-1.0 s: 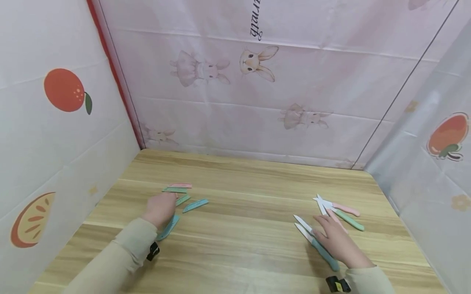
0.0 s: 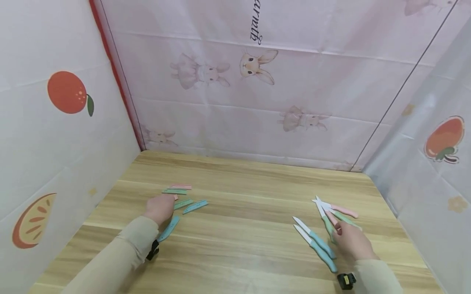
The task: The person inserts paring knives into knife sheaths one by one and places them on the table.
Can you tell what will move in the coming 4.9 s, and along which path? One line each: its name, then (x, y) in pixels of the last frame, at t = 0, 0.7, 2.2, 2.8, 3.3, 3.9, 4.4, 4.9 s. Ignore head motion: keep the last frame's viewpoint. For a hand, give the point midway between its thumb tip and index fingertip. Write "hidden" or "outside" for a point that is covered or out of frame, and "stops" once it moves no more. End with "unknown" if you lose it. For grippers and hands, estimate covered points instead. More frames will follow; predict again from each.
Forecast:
green paring knife: (326, 220) (325, 220) (326, 214) (311, 204) (291, 204) (286, 207) stops
green knife sheath: (183, 203) (183, 200) (232, 198) (238, 204) (243, 206) (244, 205) stops
left hand: (171, 201) (176, 206) (226, 196) (238, 201) (243, 203) stops
right hand: (330, 229) (327, 232) (332, 216) (324, 198) (305, 197) (299, 201) stops

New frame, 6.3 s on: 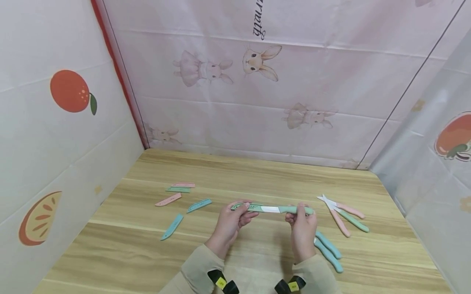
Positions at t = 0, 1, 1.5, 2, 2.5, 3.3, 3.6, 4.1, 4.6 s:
green paring knife: (284, 210) (280, 210) (279, 210) (277, 210) (276, 211) (275, 212) stops
right hand: (297, 203) (292, 204) (290, 205) (289, 205) (287, 206) (286, 207) stops

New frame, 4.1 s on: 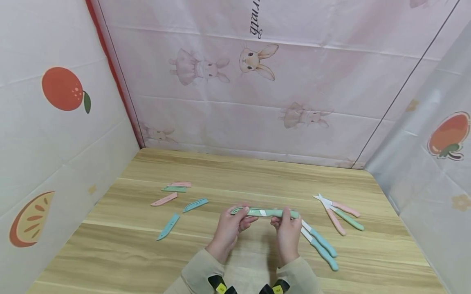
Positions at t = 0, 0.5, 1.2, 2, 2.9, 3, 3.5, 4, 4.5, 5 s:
green paring knife: (271, 213) (270, 214) (269, 213) (273, 189) (263, 193) stops
green knife sheath: (246, 212) (246, 213) (248, 212) (255, 186) (248, 192) stops
left hand: (246, 207) (246, 207) (246, 206) (239, 185) (235, 195) (235, 196) (232, 194) (184, 182) (162, 193) (165, 191)
right hand: (282, 208) (280, 208) (282, 208) (294, 191) (277, 198) (276, 199) (278, 199) (292, 200) (315, 201) (355, 203)

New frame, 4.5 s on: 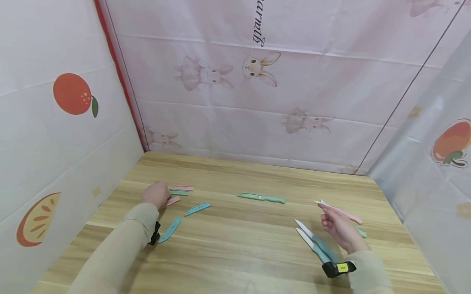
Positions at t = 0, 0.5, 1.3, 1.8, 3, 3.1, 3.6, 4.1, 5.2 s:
green paring knife: (361, 233) (361, 233) (345, 218) (354, 221) (307, 212) (303, 211) (301, 212) (301, 214) (293, 213)
green knife sheath: (178, 193) (179, 193) (185, 187) (210, 198) (248, 209) stops
left hand: (165, 196) (169, 194) (177, 189) (208, 194) (243, 205) stops
right hand: (316, 206) (357, 208) (351, 228) (357, 226) (316, 207) (313, 206) (308, 206) (307, 207) (299, 207)

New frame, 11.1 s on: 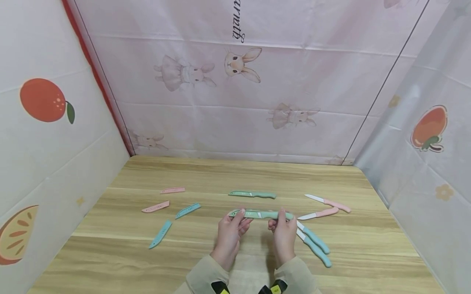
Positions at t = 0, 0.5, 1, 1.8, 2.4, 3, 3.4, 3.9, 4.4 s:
green paring knife: (264, 215) (264, 212) (259, 200) (255, 202) stops
green knife sheath: (244, 214) (247, 210) (241, 200) stops
left hand: (241, 209) (234, 206) (225, 199) (229, 204) (229, 206) (220, 206) (181, 199) (181, 213) (181, 214)
right hand: (278, 209) (282, 209) (281, 202) (272, 205) (265, 207) (272, 204) (283, 203) (311, 213) (312, 235)

